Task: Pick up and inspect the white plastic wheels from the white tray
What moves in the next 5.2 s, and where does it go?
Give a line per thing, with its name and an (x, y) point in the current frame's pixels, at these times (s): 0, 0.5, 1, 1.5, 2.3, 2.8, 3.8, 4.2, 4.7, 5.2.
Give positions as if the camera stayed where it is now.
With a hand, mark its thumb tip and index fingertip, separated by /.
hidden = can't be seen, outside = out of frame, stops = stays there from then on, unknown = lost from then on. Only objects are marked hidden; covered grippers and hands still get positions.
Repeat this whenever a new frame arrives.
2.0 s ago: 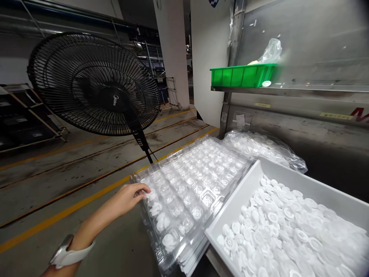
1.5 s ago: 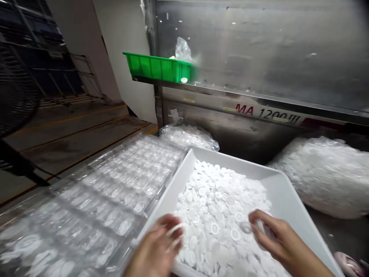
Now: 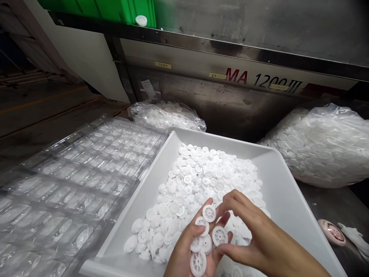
left hand: (208, 219)/(210, 203) (203, 220)/(207, 204) (209, 224)/(208, 207) (202, 222)/(209, 201) (209, 228)/(215, 205) (200, 225)/(212, 203) (194, 223)/(198, 205) (195, 220)/(196, 204) (194, 222)/(196, 207) (195, 221)/(197, 204)
right hand: (223, 247)/(221, 228) (229, 234)/(221, 222) (221, 230)/(212, 209) (234, 214)/(234, 205) (223, 236)/(215, 226) (221, 241)/(218, 249) (230, 238)/(235, 249) (216, 248)/(228, 267) (216, 250)/(214, 259) (219, 234)/(215, 213)

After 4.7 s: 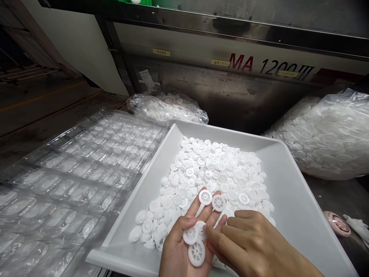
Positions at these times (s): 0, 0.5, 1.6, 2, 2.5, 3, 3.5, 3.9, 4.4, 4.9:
small bunch of white plastic wheels: (202, 228) (202, 228) (205, 228) (201, 223) (201, 222) (200, 222) (206, 221) (205, 221) (204, 219) (206, 214)
left hand: (196, 214)/(198, 199) (198, 213)/(199, 196) (195, 206)/(210, 193) (191, 205)/(201, 188) (194, 207)/(200, 190) (188, 205)/(198, 190) (197, 208)/(207, 193) (201, 205)/(207, 188) (193, 203)/(206, 191) (193, 206)/(203, 191)
right hand: (220, 241)/(217, 250) (222, 226)/(218, 205) (218, 235)/(208, 225) (231, 216)/(219, 211) (229, 221)/(219, 218) (218, 246)/(202, 236) (211, 218)/(203, 213) (221, 214)/(212, 210) (214, 251)/(199, 250) (221, 275)/(221, 261)

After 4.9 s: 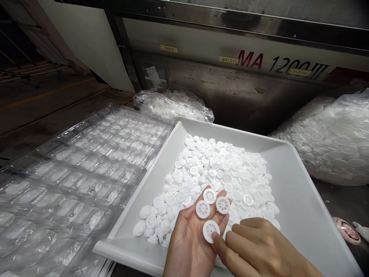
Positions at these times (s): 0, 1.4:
right hand: (228, 274)/(226, 260) (230, 240)/(224, 249)

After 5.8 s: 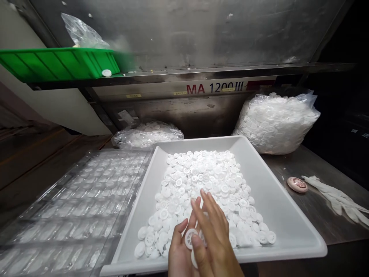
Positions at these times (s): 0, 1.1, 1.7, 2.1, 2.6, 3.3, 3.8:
right hand: (193, 234)/(193, 200) (209, 234)/(210, 226) (214, 241)/(207, 225) (212, 238)/(208, 217) (209, 240)/(208, 234) (208, 242)/(205, 230) (209, 245)/(208, 234)

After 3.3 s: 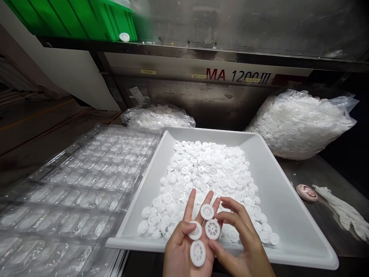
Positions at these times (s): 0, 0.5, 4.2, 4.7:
small bunch of white plastic wheels: (204, 231) (205, 236) outside hidden
left hand: (196, 221)/(195, 193) (194, 222)/(201, 189) outside unknown

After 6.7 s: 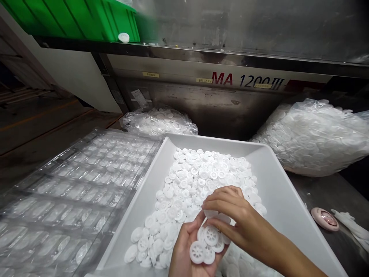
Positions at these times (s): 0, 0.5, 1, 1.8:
large handful of white plastic wheels: (208, 240) (207, 235) (201, 251) (203, 244)
left hand: (203, 218)/(206, 205) (197, 218)/(201, 203) (196, 222)/(202, 212) (197, 218)/(206, 207)
right hand: (212, 221)/(201, 216) (227, 208)/(212, 203) (209, 240)/(193, 233) (210, 229)/(207, 230)

